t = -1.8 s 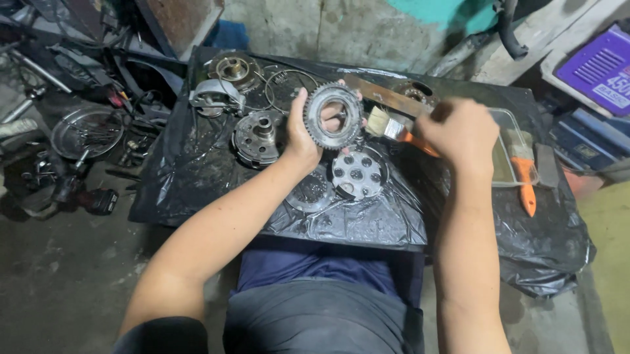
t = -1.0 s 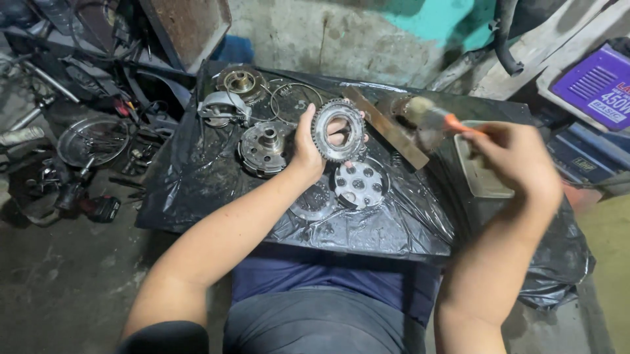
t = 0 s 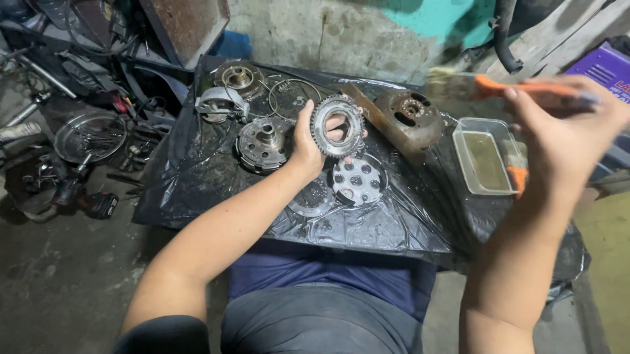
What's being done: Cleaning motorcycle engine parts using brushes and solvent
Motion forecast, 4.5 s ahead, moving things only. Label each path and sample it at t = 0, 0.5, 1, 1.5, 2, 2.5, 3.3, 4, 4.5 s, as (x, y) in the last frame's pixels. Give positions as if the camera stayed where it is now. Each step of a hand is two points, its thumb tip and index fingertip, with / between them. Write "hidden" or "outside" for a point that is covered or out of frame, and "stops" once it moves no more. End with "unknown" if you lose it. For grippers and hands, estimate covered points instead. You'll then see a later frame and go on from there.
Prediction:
silver toothed ring gear: (337, 127) (330, 124) (331, 120) (328, 117) (330, 120) (338, 126) (335, 122) stops
orange paintbrush with blue tip: (502, 88) (372, 98) (385, 100) (403, 113) (388, 111) (396, 109) (370, 129) (391, 121) (383, 140)
left hand: (310, 100)/(347, 108) (303, 96)/(328, 97) (302, 89)/(324, 103) (284, 77)/(325, 93) (298, 81)/(327, 101) (313, 94)/(334, 109) (306, 97)/(328, 102) (309, 92)/(339, 102) (301, 93)/(323, 110)
right hand: (504, 82)/(519, 85) (386, 79)/(387, 88) (393, 90)/(393, 100) (414, 101)/(408, 108) (389, 109)/(390, 117) (402, 100)/(401, 110) (383, 120)/(382, 126) (400, 115)/(400, 125) (394, 123)/(391, 138)

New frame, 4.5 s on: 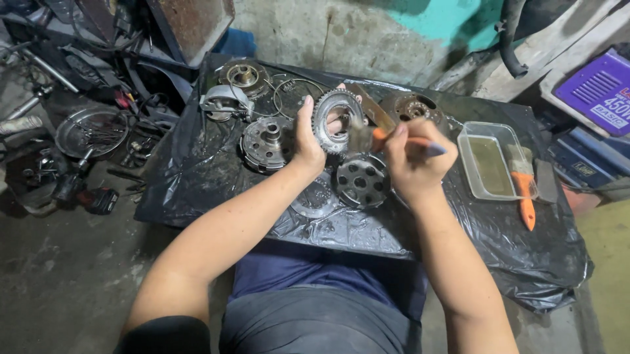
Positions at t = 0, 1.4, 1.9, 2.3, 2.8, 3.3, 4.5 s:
orange paintbrush with blue tip: (388, 140) (386, 116) (376, 122) (393, 142) (400, 129) (380, 146) (404, 139)
left hand: (306, 90)/(327, 108) (317, 95)/(335, 107) (311, 93)/(327, 103) (319, 93)/(336, 105) (320, 98)/(339, 108) (319, 105)/(336, 109) (310, 93)/(338, 96)
right hand: (400, 123)/(396, 138) (392, 112)/(395, 117) (379, 122)/(380, 128) (405, 121)/(404, 137) (412, 118)/(409, 129) (384, 133)/(387, 146) (415, 126)/(411, 138)

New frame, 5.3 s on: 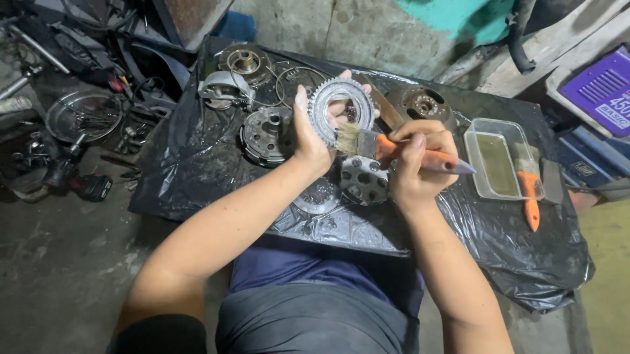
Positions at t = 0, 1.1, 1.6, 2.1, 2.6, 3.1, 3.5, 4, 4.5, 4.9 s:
silver toothed ring gear: (341, 112) (351, 123) (356, 123) (356, 126) (350, 122) (355, 127) (351, 120) stops
orange paintbrush with blue tip: (398, 152) (390, 128) (395, 139) (426, 128) (427, 131) (416, 129) (384, 138) (395, 134) (411, 135) (404, 135)
left hand: (300, 82)/(351, 74) (327, 94)/(371, 82) (338, 101)/(378, 89) (338, 92)/(375, 82) (327, 88)/(367, 82) (338, 94)/(366, 99) (342, 82)/(361, 94) (337, 89)/(352, 97) (339, 90)/(350, 104) (337, 91)/(349, 104)
right hand: (417, 131)/(409, 151) (388, 135)/(389, 132) (397, 139)/(400, 139) (433, 121)/(425, 129) (433, 125)/(423, 135) (419, 133)/(414, 133) (375, 137)/(378, 127) (383, 129)/(387, 119) (399, 125)/(398, 115) (394, 125)/(392, 115)

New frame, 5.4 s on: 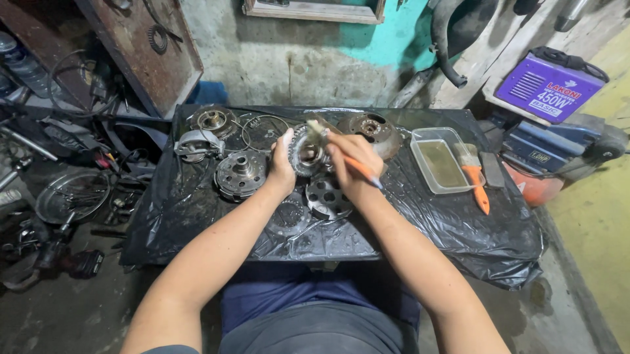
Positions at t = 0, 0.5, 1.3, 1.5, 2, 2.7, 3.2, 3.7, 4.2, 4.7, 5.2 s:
silver toothed ring gear: (308, 149) (310, 149) (312, 149) (309, 149) (310, 149) (308, 147) (310, 149) (311, 150) (310, 149) (304, 145) (236, 160)
orange paintbrush with blue tip: (342, 152) (336, 164) (333, 162) (336, 167) (349, 150) (356, 152) (355, 148) (351, 150) (343, 156) (344, 158) (385, 148)
left hand: (293, 127)/(306, 138) (292, 127)/(306, 138) (290, 130)/(302, 142) (292, 126)/(306, 136) (294, 125)/(308, 134) (292, 120)/(310, 129) (294, 124)/(310, 132) (297, 124)/(310, 137) (294, 125)/(308, 134) (281, 121)/(303, 112) (237, 144)/(235, 121)
right hand: (332, 146)/(328, 138) (326, 153)/(317, 150) (324, 154)/(319, 152) (324, 155)/(318, 160) (339, 140)/(337, 135) (349, 137)/(342, 142) (344, 135)/(340, 136) (340, 140)/(334, 137) (339, 143)/(333, 152) (338, 145)/(332, 151) (386, 131)/(371, 133)

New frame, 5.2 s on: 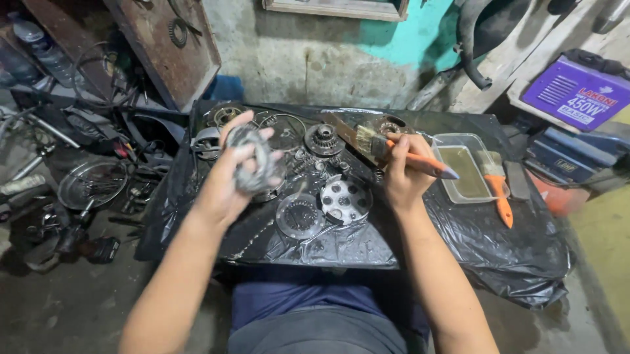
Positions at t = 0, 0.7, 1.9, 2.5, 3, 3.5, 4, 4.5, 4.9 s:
silver toothed ring gear: (249, 159) (215, 221) hidden (217, 219) stops
orange paintbrush with blue tip: (402, 153) (401, 156) (399, 158) (385, 155) (382, 155) (373, 159) (385, 149) (388, 149) (408, 145)
small metal coil spring: hidden hidden hidden hidden (317, 155) (313, 153) (324, 144) (327, 160) (334, 191)
left hand: (250, 144)/(250, 120) (217, 219)/(207, 169) (269, 208)/(272, 177) (303, 176)/(308, 157) (317, 173)/(315, 167) (328, 159)/(324, 157) (326, 147)/(327, 142) (336, 168)/(335, 158) (335, 198)/(341, 191)
right hand: (404, 136)/(388, 138) (404, 138)/(389, 142) (399, 142)/(386, 147) (387, 139)/(378, 146) (381, 139)/(374, 148) (363, 148)/(360, 144) (375, 140)/(372, 137) (379, 137)/(376, 139) (400, 130)/(396, 131)

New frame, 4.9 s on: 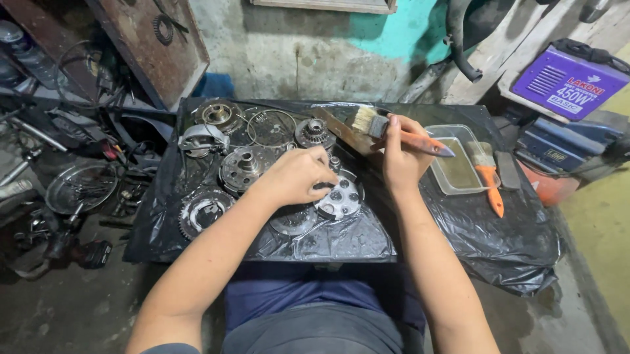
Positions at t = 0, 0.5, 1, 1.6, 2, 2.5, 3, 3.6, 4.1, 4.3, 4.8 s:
orange paintbrush with blue tip: (400, 135) (398, 138) (398, 139) (401, 139) (402, 140) (405, 143) (404, 142) (369, 150) (368, 149) (375, 143) (375, 145)
small metal coil spring: hidden hidden hidden hidden hidden (309, 168) (313, 169) (307, 151) (309, 146) (310, 141) (313, 147)
left hand: (328, 190)/(333, 183) (325, 192)/(329, 184) (325, 191)/(329, 187) (336, 187)/(333, 184) (331, 181)/(333, 180) (300, 173)/(307, 160) (307, 177)/(315, 170) (319, 157)/(319, 145) (319, 149)/(318, 143) (320, 146)/(320, 136) (325, 150)/(328, 140)
right hand: (391, 120)/(387, 121) (389, 120)/(386, 122) (391, 121)/(386, 126) (394, 122)/(388, 126) (398, 121)/(390, 125) (404, 123)/(393, 125) (402, 122)/(390, 125) (355, 139)/(353, 137) (354, 141)/(353, 137) (364, 133)/(362, 127) (369, 128)/(364, 131)

